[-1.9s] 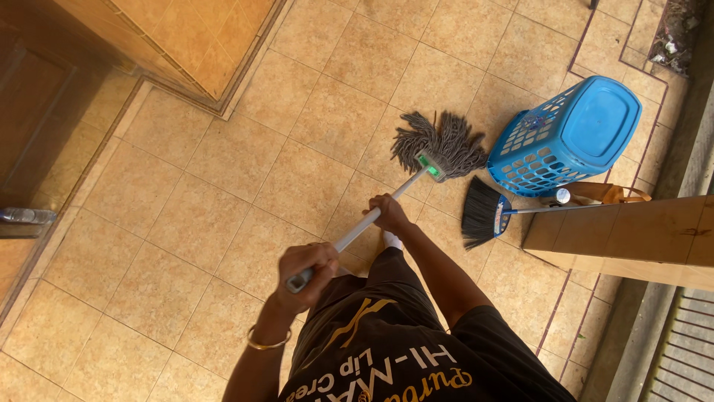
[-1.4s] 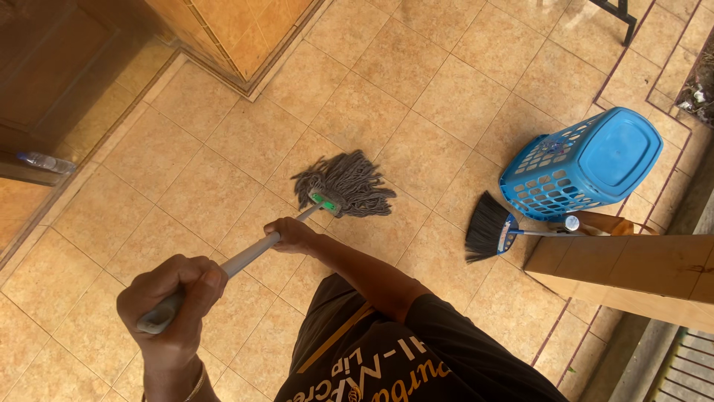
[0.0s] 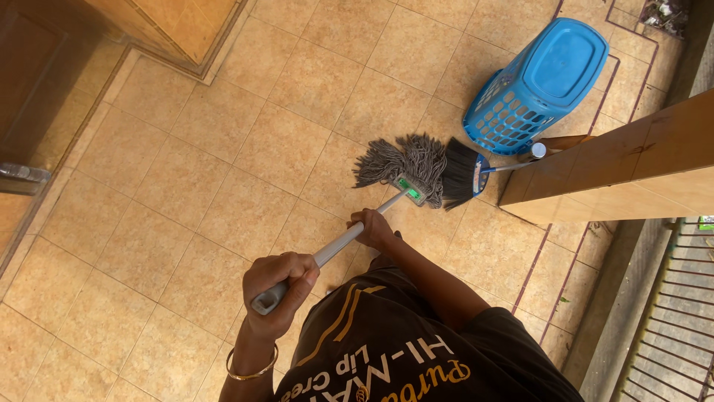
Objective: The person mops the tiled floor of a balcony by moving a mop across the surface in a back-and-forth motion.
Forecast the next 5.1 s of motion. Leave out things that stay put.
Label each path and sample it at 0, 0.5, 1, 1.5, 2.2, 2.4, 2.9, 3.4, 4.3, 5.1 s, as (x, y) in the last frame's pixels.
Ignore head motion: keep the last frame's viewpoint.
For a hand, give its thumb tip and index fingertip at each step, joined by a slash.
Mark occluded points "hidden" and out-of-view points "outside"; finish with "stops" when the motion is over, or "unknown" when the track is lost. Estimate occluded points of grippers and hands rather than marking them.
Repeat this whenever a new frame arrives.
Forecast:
gray string mop with green clip: (408, 190) (258, 229) (206, 290) (318, 195) (347, 166) (312, 215) (235, 352) (315, 348) (359, 371) outside
left hand: (314, 274)/(294, 293) (178, 386)/outside outside (261, 352)/(239, 375) (251, 285)/(237, 304) (179, 328)/(158, 361) outside outside outside outside
right hand: (348, 225)/(360, 228) (244, 275)/(256, 273) (222, 327)/(234, 322) (303, 248)/(311, 247) (306, 219)/(318, 220) (265, 255)/(282, 250) (222, 361)/(232, 355) (298, 348)/(313, 345) (309, 368)/(325, 368) outside

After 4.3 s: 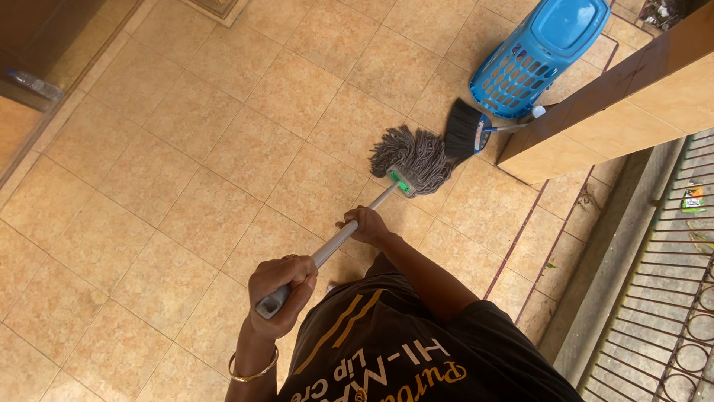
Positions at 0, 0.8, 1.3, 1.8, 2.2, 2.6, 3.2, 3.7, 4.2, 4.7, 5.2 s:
gray string mop with green clip: (399, 182) (264, 267) (374, 231) (444, 184) (413, 88) (413, 35) (350, 105) (221, 243) (273, 147) (348, 35) (334, 43)
left hand: (311, 276)/(296, 290) (295, 381)/outside (380, 382)/(347, 401) (375, 234)/(355, 245) (371, 156)/(359, 163) (367, 94)/(361, 100) (249, 147)/(235, 166) (111, 285)/(79, 314) (185, 257)/(161, 269) (308, 128)/(296, 125) (250, 96)/(241, 102)
right hand: (338, 226)/(353, 228) (259, 300)/(268, 293) (349, 266)/(359, 270) (381, 213)/(393, 219) (365, 151)/(376, 156) (368, 110)/(378, 113) (293, 164)/(307, 165) (204, 278)/(211, 273) (259, 207)/(261, 206) (330, 119)/(337, 118) (293, 128)/(305, 123)

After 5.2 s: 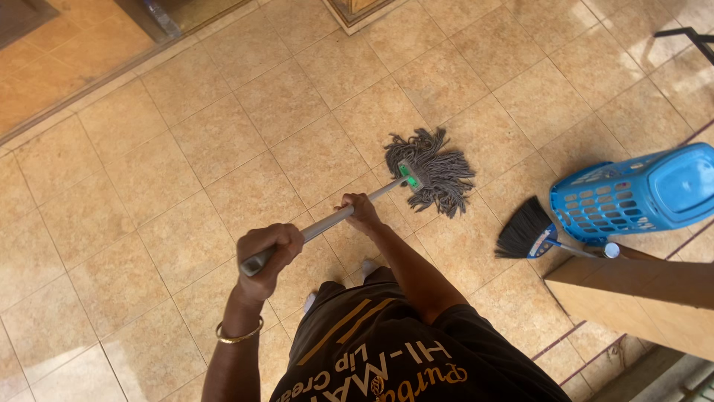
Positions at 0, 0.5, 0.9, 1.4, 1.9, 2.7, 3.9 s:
gray string mop with green clip: (408, 176) (290, 240) (327, 210) (435, 148) (416, 139) (215, 180) (375, 174)
left hand: (290, 247)/(277, 257) (221, 326)/(219, 353) (299, 311)/(287, 341) (386, 244)/(365, 251) (325, 217)/(309, 224) (131, 226)/(102, 254) (257, 214)/(233, 223)
right hand: (335, 209)/(348, 210) (258, 278)/(266, 275) (297, 251)/(305, 249) (391, 192)/(397, 194) (357, 183)/(369, 185) (208, 216)/(229, 212) (334, 192)/(342, 200)

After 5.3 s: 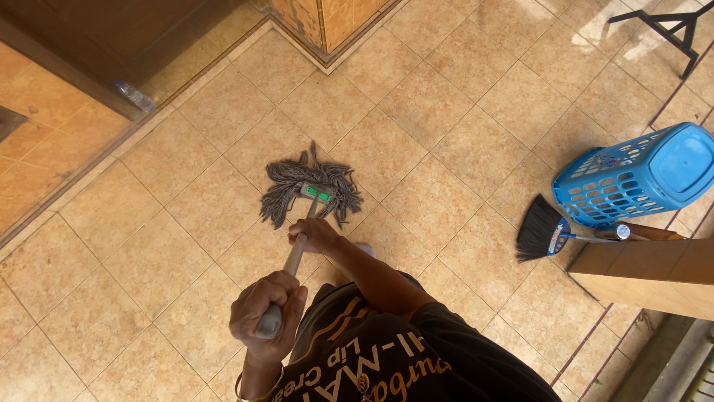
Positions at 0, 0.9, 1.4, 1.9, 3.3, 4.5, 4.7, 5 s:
gray string mop with green clip: (318, 194) (410, 107) (297, 123) (325, 100) (360, 30) (393, 3) outside outside
left hand: (300, 279)/(286, 303) (309, 167)/(299, 179) (298, 186)/(299, 196) (354, 155)/(350, 167) (297, 71)/(288, 76) (352, 57)/(342, 61) (385, 57)/(374, 60) (366, 51)/(357, 55)
right hand: (294, 242)/(302, 240) (342, 175)/(346, 174) (274, 205)/(287, 199) (307, 181)/(317, 179) (314, 112)/(323, 115) (357, 92)/(358, 92) (387, 91)/(392, 86) (366, 89)/(371, 85)

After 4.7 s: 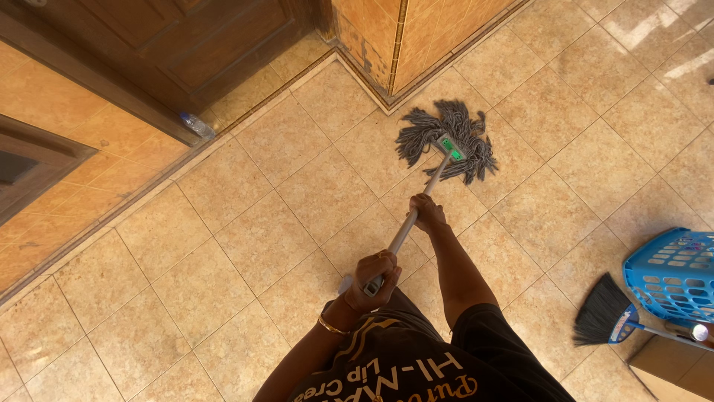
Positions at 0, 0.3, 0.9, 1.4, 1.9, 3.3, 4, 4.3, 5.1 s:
gray string mop with green clip: (451, 150) (433, 159) (273, 251) (292, 224) (345, 150) (310, 78) (437, 87) (390, 98) (189, 174)
left hand: (398, 270)/(383, 280) (375, 270)/(362, 282) (176, 351)/(161, 383) (232, 368)/(212, 391) (285, 266)/(270, 280) (289, 132)/(286, 150) (368, 134)/(351, 142) (293, 150)/(278, 161) (127, 283)/(122, 300)
right hand: (408, 216)/(414, 213) (385, 214)/(390, 212) (245, 283)/(259, 280) (285, 261)/(294, 262) (323, 210)/(329, 212) (301, 165)/(307, 161) (388, 144)/(401, 143) (340, 150)/(354, 153) (199, 242)/(214, 232)

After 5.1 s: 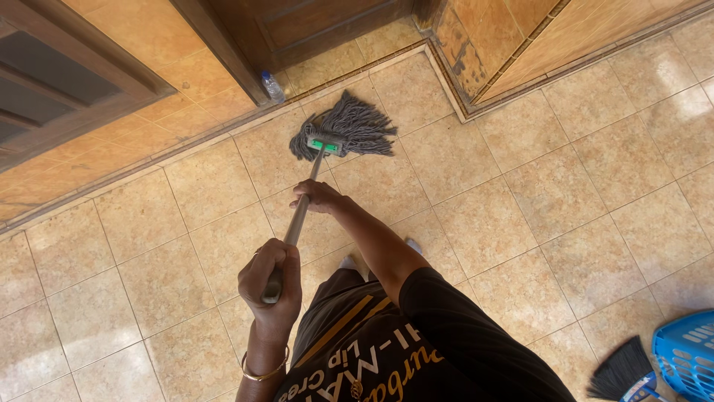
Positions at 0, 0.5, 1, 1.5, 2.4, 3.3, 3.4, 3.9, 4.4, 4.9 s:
gray string mop with green clip: (324, 146) (407, 171) (549, 206) (471, 203) (371, 259) (500, 319) (472, 315) (313, 332) (371, 385) outside
left hand: (290, 248)/(290, 264) (374, 281)/(364, 301) (484, 301)/(464, 305) (374, 252)/(360, 270) (284, 375)/(269, 401) outside outside outside outside outside
right hand: (291, 208)/(305, 202) (356, 215)/(365, 217) (461, 231)/(467, 235) (382, 208)/(391, 213) (319, 277)/(322, 277) (406, 308)/(415, 312) (379, 306)/(390, 309) (270, 355)/(286, 350) (323, 373)/(340, 375) (423, 389)/(430, 398)

